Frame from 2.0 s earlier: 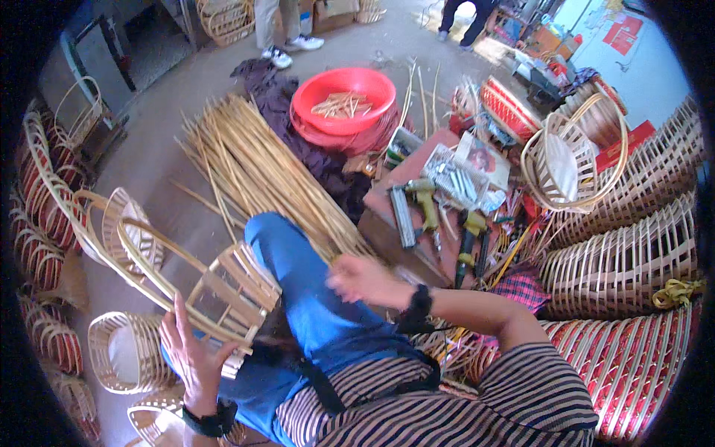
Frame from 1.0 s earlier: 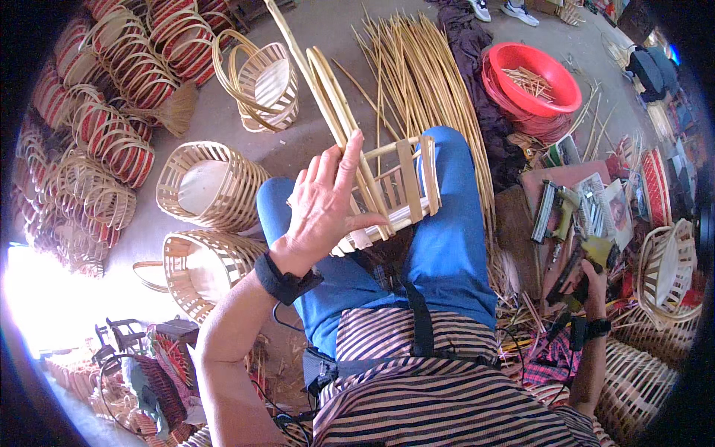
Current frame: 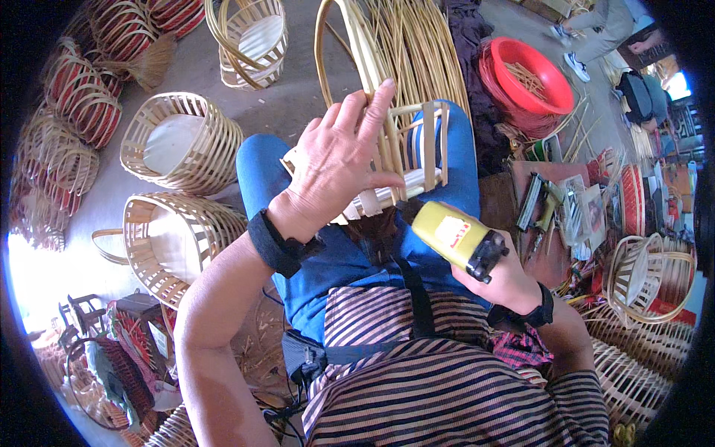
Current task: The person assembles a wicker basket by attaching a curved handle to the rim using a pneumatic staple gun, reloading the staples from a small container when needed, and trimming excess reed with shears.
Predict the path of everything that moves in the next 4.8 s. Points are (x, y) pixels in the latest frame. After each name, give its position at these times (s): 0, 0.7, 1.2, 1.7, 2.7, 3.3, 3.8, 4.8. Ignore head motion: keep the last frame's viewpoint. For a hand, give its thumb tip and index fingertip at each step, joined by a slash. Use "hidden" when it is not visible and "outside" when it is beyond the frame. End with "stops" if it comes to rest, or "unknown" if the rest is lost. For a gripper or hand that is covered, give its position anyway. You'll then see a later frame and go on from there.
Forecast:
oval wicker basket with reed handle: (397, 162) (383, 175) (383, 176) (376, 176) (312, 166) (351, 74) (417, 84) (462, 82)
olive staple gun with black magazine: (449, 237) (620, 138) (679, 187) (685, 192) (555, 251) (564, 261) stops
olive staple gun with silver magazine: (543, 201) (543, 201) (543, 201) (543, 201) (543, 201) (535, 188) (560, 179) (497, 136)
left hand: (402, 175)/(401, 71) (384, 30)/(404, 52) (388, 30)/(408, 47) (377, 31)/(389, 38) (228, 12)/(231, 0) (229, 48)/(246, 19) (284, 1)/outside (339, 37)/(328, 28)
right hand: (456, 255)/(452, 210) (478, 204)/(472, 173) (476, 205)/(469, 171) (477, 203)/(465, 171) (534, 260)/(552, 255) (510, 200)/(522, 200) (522, 184)/(533, 176) (406, 165)/(398, 127)

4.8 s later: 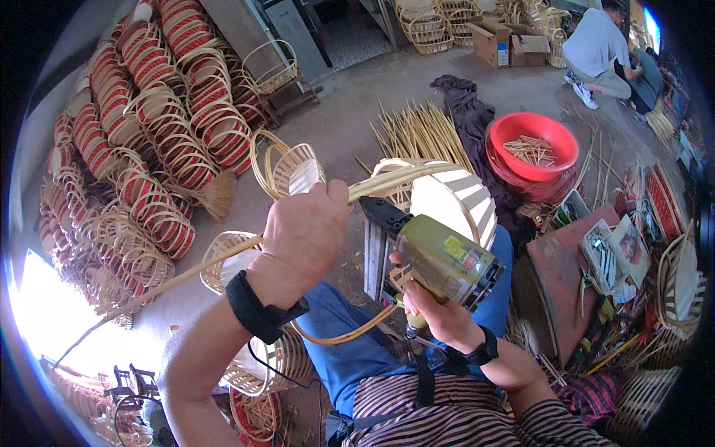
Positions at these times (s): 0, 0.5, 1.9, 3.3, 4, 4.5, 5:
oval wicker basket with reed handle: (441, 207) (438, 206) (398, 284) (386, 288) (397, 294) (390, 292) (395, 296)
olive staple gun with silver magazine: (433, 257) (431, 256) (565, 260) stops
left hand: (347, 200)/(338, 196) (337, 200)/(333, 194) (380, 196)/(374, 197) (323, 209)/(321, 173) (364, 217)/(355, 199) (372, 220)/(361, 199) (383, 218)/(373, 197)
right hand: (416, 281)/(406, 254) (413, 279)/(405, 250) (439, 188)/(437, 166) (393, 223)/(399, 206) (390, 221)/(392, 202) (389, 222)/(392, 203) (377, 243)/(392, 161)

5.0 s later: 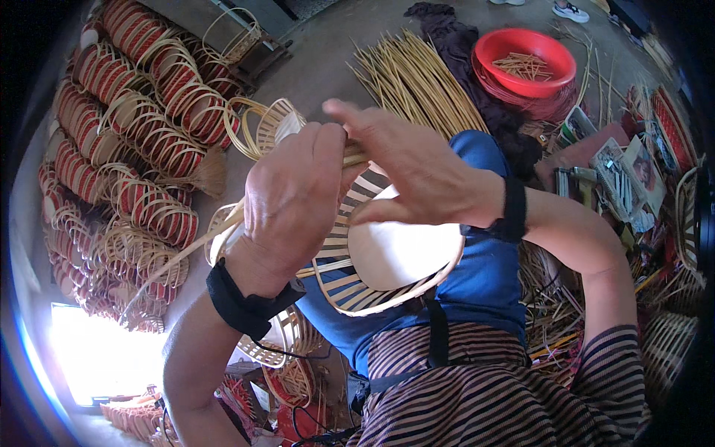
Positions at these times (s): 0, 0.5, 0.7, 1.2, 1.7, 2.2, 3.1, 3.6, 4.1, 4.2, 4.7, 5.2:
oval wicker basket with reed handle: (389, 244) (391, 241) (392, 242) (409, 242) (398, 229) (394, 226) (381, 232) (379, 234) (379, 237) (379, 236) (379, 232) (374, 235)
olive staple gun with silver magazine: (579, 183) (579, 183) (579, 183) (579, 183) (578, 191) (579, 178) (487, 207) (483, 212) (488, 212) (488, 211) (484, 198) (477, 208)
left hand: (362, 159)/(344, 138) (339, 172)/(331, 128) (336, 170)/(326, 117) (311, 165)/(339, 121) (350, 158)/(369, 126) (362, 153)/(384, 118) (374, 146)/(380, 118) (381, 143)/(371, 104) (384, 142)/(357, 93) (385, 141)/(358, 93) (335, 145)/(339, 104) (354, 142)/(357, 104)
right hand: (360, 188)/(355, 94) (365, 165)/(349, 104) (361, 165)/(351, 118) (338, 168)/(342, 131) (579, 196)/(592, 184) (578, 186)/(585, 179) (464, 238)/(457, 209) (463, 238)/(455, 208) (463, 248)/(455, 223) (462, 245)/(452, 222) (458, 237)/(450, 191) (453, 243)/(442, 189)

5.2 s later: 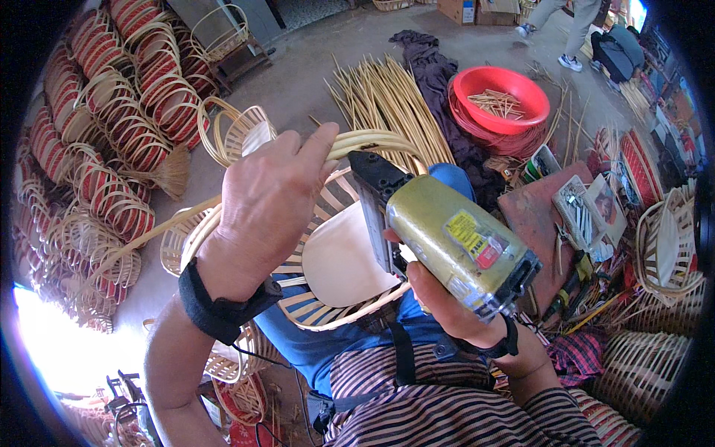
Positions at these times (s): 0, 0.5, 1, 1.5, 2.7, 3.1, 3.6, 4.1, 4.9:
olive staple gun with silver magazine: (447, 235) (444, 225) (442, 223) (430, 231) (427, 236) (412, 243) (356, 247) (353, 252) (362, 254)
left hand: (330, 159)/(339, 121) (305, 151)/(310, 112) (291, 168)/(289, 116) (303, 163)/(297, 113) (295, 183)/(287, 134) (295, 183)/(285, 136) (277, 139)/(271, 99) (256, 203)/(245, 152) (248, 262)/(217, 211)
right hand: (419, 267)/(413, 213) (419, 262)/(408, 231) (420, 253)/(407, 216) (416, 261)/(402, 227) (409, 264)/(392, 236) (394, 270)/(381, 233) (382, 246)/(365, 228) (382, 247)/(377, 237) (372, 255)/(368, 240)

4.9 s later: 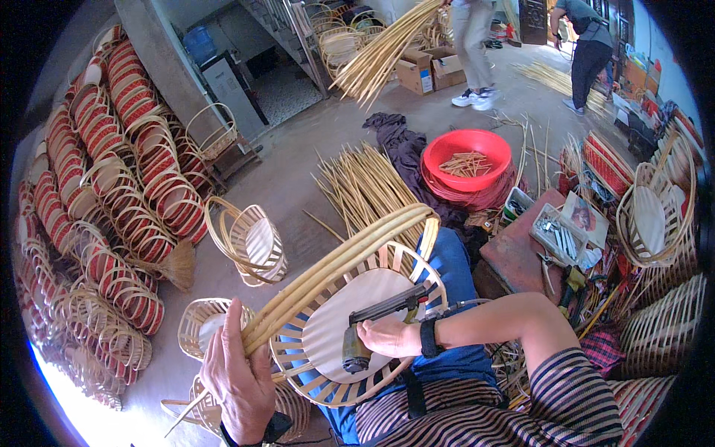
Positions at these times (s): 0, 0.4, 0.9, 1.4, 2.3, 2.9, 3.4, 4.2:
oval wicker basket with reed handle: (355, 322) (344, 324) (338, 342) (333, 338) (350, 334) (353, 335) (350, 320) (354, 315)
olive staple gun with silver magazine: (369, 330) (370, 332) (362, 345) (362, 345) (362, 345) (362, 345) (362, 345) (352, 318)
left hand: (266, 335)/(237, 294) (251, 309)/(230, 267) (297, 268)/(260, 236) (268, 316)/(240, 288) (309, 331)/(302, 322) (301, 314)/(288, 305) (275, 315)/(282, 311) (266, 292)/(273, 301)
right hand: (378, 329)/(373, 317) (381, 341)/(369, 326) (296, 329)/(251, 230) (295, 274)/(271, 227) (299, 296)/(285, 241) (290, 299)/(305, 246) (377, 340)/(347, 316) (383, 314)/(372, 303)

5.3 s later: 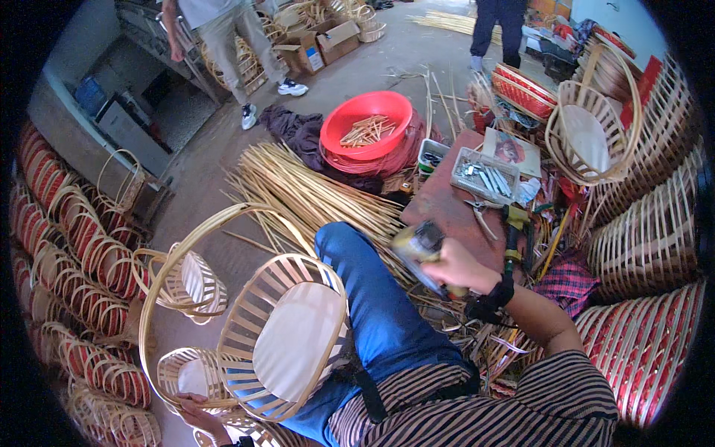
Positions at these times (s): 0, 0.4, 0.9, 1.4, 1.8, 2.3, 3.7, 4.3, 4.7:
oval wicker basket with reed handle: (285, 335) (301, 336) (304, 332) (290, 344) (272, 361) (275, 366) (282, 334) (297, 336) (297, 340)
olive staple gun with black magazine: (515, 227) (515, 227) (515, 227) (515, 227) (515, 227) (515, 227) (523, 221) (444, 249) (365, 305)
olive staple gun with silver magazine: (422, 251) (475, 220) (478, 216) (469, 232) stops
left hand: (187, 390)/(193, 383) (212, 399)/(206, 388) (228, 400)/(218, 390) (217, 412)/(201, 395) (189, 314)/(207, 309) (236, 332)/(242, 333) (230, 316)/(224, 315) (283, 290)/(264, 285) (289, 292)/(271, 285)
right hand: (431, 260)/(427, 251) (483, 203)/(479, 209) (481, 183)/(490, 185) (229, 259)/(238, 245) (242, 291)/(262, 275) (245, 314)/(274, 289) (518, 221)/(532, 212) (447, 268)/(440, 258) (399, 310)/(368, 288)

